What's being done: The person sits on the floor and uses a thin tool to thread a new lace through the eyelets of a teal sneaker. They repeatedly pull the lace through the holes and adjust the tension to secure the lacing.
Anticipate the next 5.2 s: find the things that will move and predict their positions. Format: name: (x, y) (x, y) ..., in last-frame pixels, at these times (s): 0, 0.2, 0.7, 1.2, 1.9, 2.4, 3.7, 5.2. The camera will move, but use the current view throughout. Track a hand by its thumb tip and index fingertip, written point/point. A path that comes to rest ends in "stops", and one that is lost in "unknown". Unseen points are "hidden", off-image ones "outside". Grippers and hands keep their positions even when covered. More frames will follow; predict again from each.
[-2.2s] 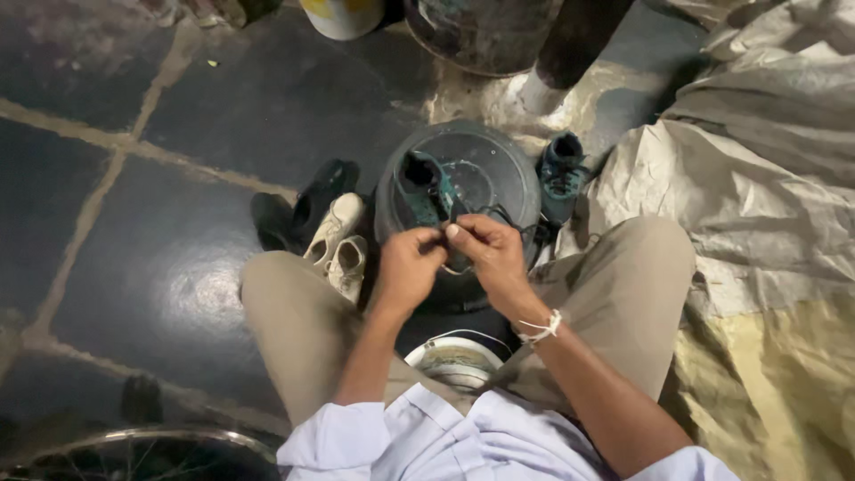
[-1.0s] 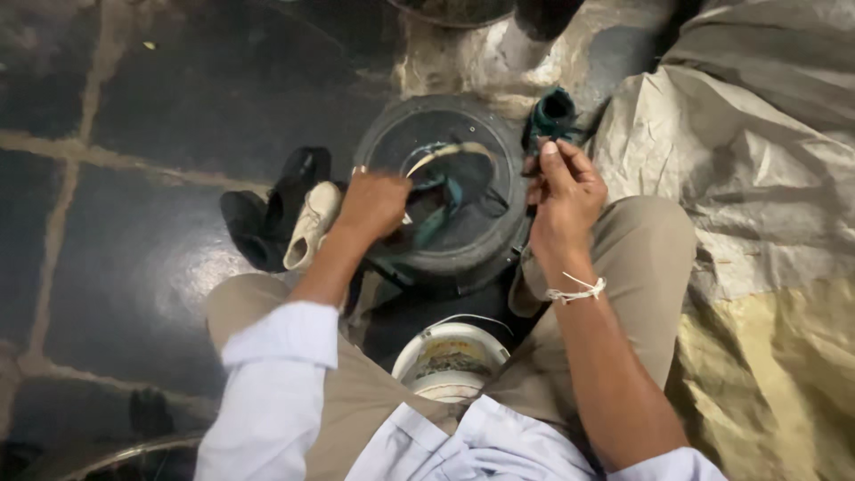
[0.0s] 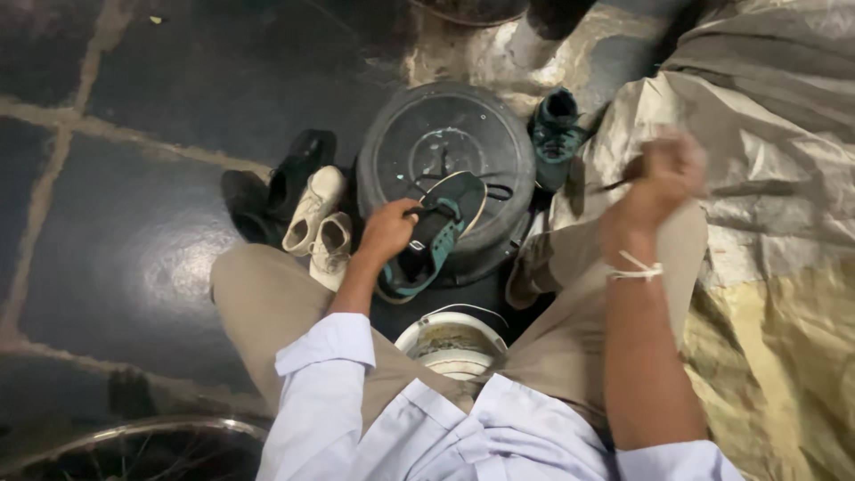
black and teal sneaker: (432, 234) (431, 237) (428, 244) (429, 244) (433, 244) (435, 242) (438, 242) (440, 202)
black shoelace: (497, 192) (445, 202) (444, 206) (442, 209) (440, 208) (440, 207) (438, 214) (435, 188)
left hand: (415, 217)/(418, 206) (415, 215)/(419, 205) (417, 222)/(423, 210) (420, 222)/(423, 212) (419, 222)/(420, 213) (421, 222)/(419, 214) (430, 213)/(430, 206) (399, 193)/(372, 172)
right hand: (651, 133)/(653, 132) (489, 209)/(486, 205) (455, 226)/(456, 231) (454, 227)/(455, 227) (449, 226)/(447, 224) (450, 228)/(452, 223) (447, 230)/(451, 219) (466, 231)/(494, 196)

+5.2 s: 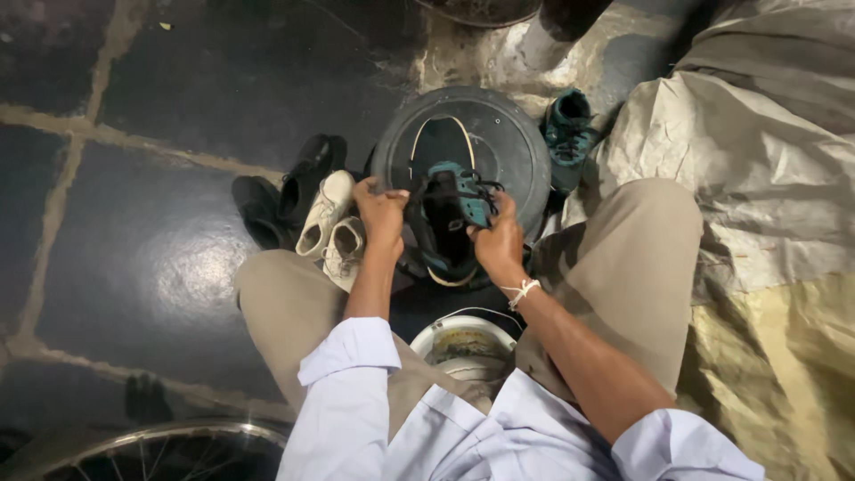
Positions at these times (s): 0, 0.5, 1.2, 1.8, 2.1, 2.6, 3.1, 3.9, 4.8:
black and teal sneaker: (446, 200) (487, 176) (457, 147) (471, 132) (473, 133) (456, 136) (447, 156) (447, 188) (444, 164)
black shoelace: (441, 187) (387, 183) (440, 152) (412, 162) (406, 175) (430, 141) (411, 160) (414, 192) (425, 166)
left hand: (405, 192)/(377, 173) (260, 213)/(278, 199) (418, 170)/(417, 153) (379, 178)/(373, 172) (358, 199)/(356, 193) (439, 165)/(434, 149) (415, 177)/(419, 174) (428, 202)/(430, 207) (447, 215)/(447, 212)
right hand: (473, 229)/(500, 193) (505, 205)/(535, 174) (498, 189)/(508, 157) (511, 175)/(519, 145) (516, 177)/(519, 146) (508, 184)/(509, 149) (500, 195)/(495, 160) (495, 214)/(489, 189) (464, 218)/(468, 192)

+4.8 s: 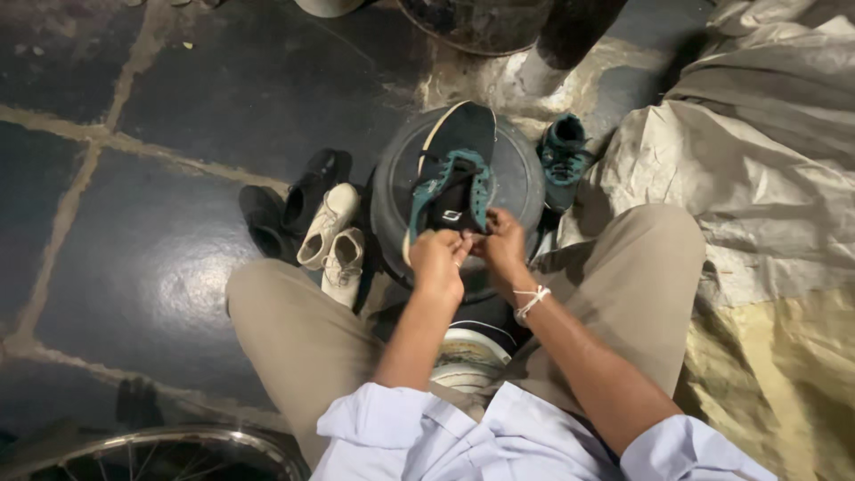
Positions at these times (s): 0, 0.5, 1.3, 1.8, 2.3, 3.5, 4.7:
black and teal sneaker: (453, 180) (450, 196) (441, 254) (440, 260) (439, 257) (439, 258) (449, 251)
black shoelace: (434, 180) (439, 164) (447, 196) (448, 195) (448, 196) (456, 195) (458, 193)
left hand: (454, 229)/(454, 226) (432, 201)/(426, 199) (449, 221)/(441, 229) (446, 222)/(434, 233) (440, 233)/(428, 235) (439, 228)/(433, 243) (452, 248)/(434, 207)
right hand: (469, 233)/(475, 208) (435, 260)/(450, 233) (458, 234)/(450, 221) (457, 230)/(455, 227) (461, 224)/(463, 220) (457, 235)/(452, 230) (461, 216)/(458, 216)

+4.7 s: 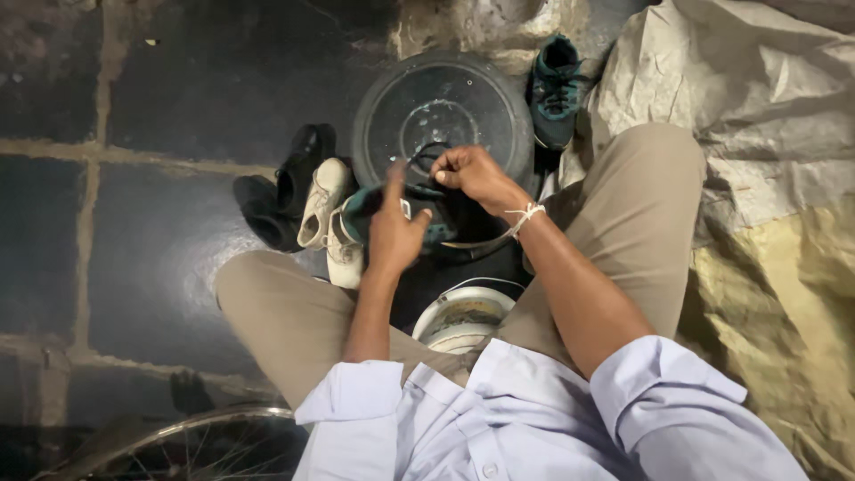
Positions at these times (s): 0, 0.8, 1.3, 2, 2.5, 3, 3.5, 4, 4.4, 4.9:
black and teal sneaker: (427, 218) (431, 221) (424, 213) (433, 218) (440, 218) (440, 217) (421, 199) (408, 197) (417, 199) (422, 191)
left hand: (428, 216)/(402, 175) (425, 214)/(417, 200) (424, 209)/(388, 162) (449, 235)/(435, 188) (451, 233)/(436, 201) (431, 197)/(421, 188) (401, 189)/(392, 181) (398, 183)/(392, 175) (396, 184)/(367, 177) (398, 195)/(367, 166)
right hand: (435, 178)/(432, 179) (432, 182)/(431, 179) (441, 173)/(438, 169) (442, 174)/(439, 171) (440, 173)/(439, 171) (441, 170)/(435, 165) (454, 188)/(440, 171) (467, 150)/(454, 135) (469, 153)/(468, 115) (465, 153)/(471, 123)

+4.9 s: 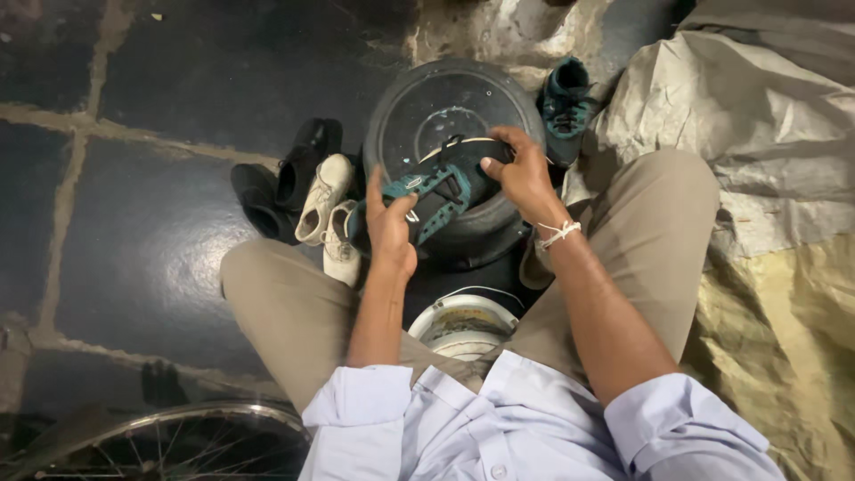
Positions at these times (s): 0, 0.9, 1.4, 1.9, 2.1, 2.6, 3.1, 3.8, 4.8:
black and teal sneaker: (436, 194) (437, 192) (438, 195) (435, 201) (429, 197) (425, 195) (421, 204) (435, 226) (432, 216)
black shoelace: (448, 147) (448, 147) (448, 147) (448, 147) (448, 147) (448, 147) (447, 155) (443, 167) (412, 190)
left hand: (413, 195)/(382, 164) (414, 188)/(397, 164) (420, 188)/(394, 163) (414, 189)/(393, 166) (415, 190)/(389, 166) (414, 193)/(387, 164) (428, 199)/(427, 186) (449, 217)/(443, 213) (431, 198)/(429, 192)
right hand: (482, 162)/(489, 133) (486, 159)/(490, 133) (488, 158)/(492, 139) (484, 163)/(490, 143) (481, 166)/(491, 145) (493, 152)/(500, 133) (452, 190)/(447, 178) (456, 192)/(453, 185) (428, 203)/(427, 178)

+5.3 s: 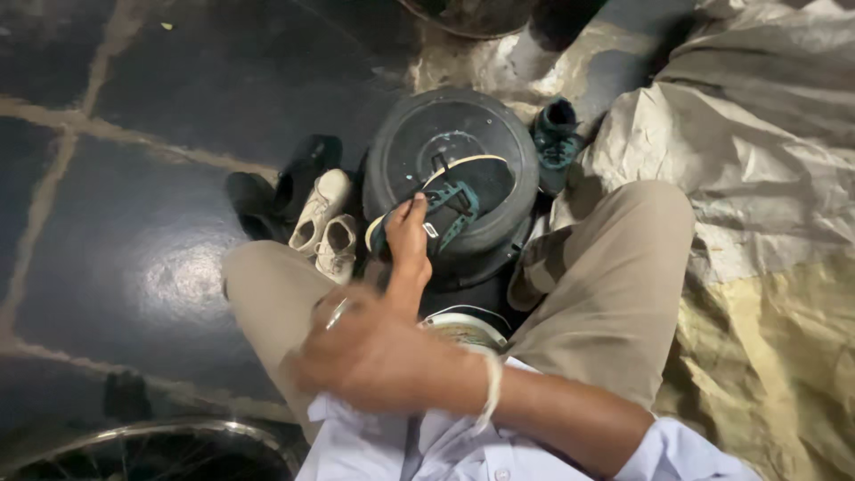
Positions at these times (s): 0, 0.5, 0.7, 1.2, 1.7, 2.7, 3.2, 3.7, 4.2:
black and teal sneaker: (444, 208) (448, 233) (451, 234) (447, 232) (443, 224) (443, 222) (440, 216) (436, 209) (426, 207)
black shoelace: (427, 190) (446, 180) (453, 183) (490, 174) (513, 177) (498, 187) (477, 167) (472, 165) (453, 171)
left hand: (422, 195)/(429, 199) (457, 224)/(432, 196) (452, 226)/(422, 194) (444, 215)/(408, 189) (438, 212)/(405, 187) (441, 220)/(421, 191) (437, 204)/(427, 200) (432, 209)/(421, 191) (413, 193)/(401, 187)
right hand: (338, 339)/(325, 331) (474, 194)/(485, 177) (484, 196)/(482, 178) (540, 132)/(539, 116) (629, 118)/(632, 102) (535, 150)/(550, 119) (463, 209)/(467, 200) (453, 211)/(455, 204) (455, 216)/(457, 208)

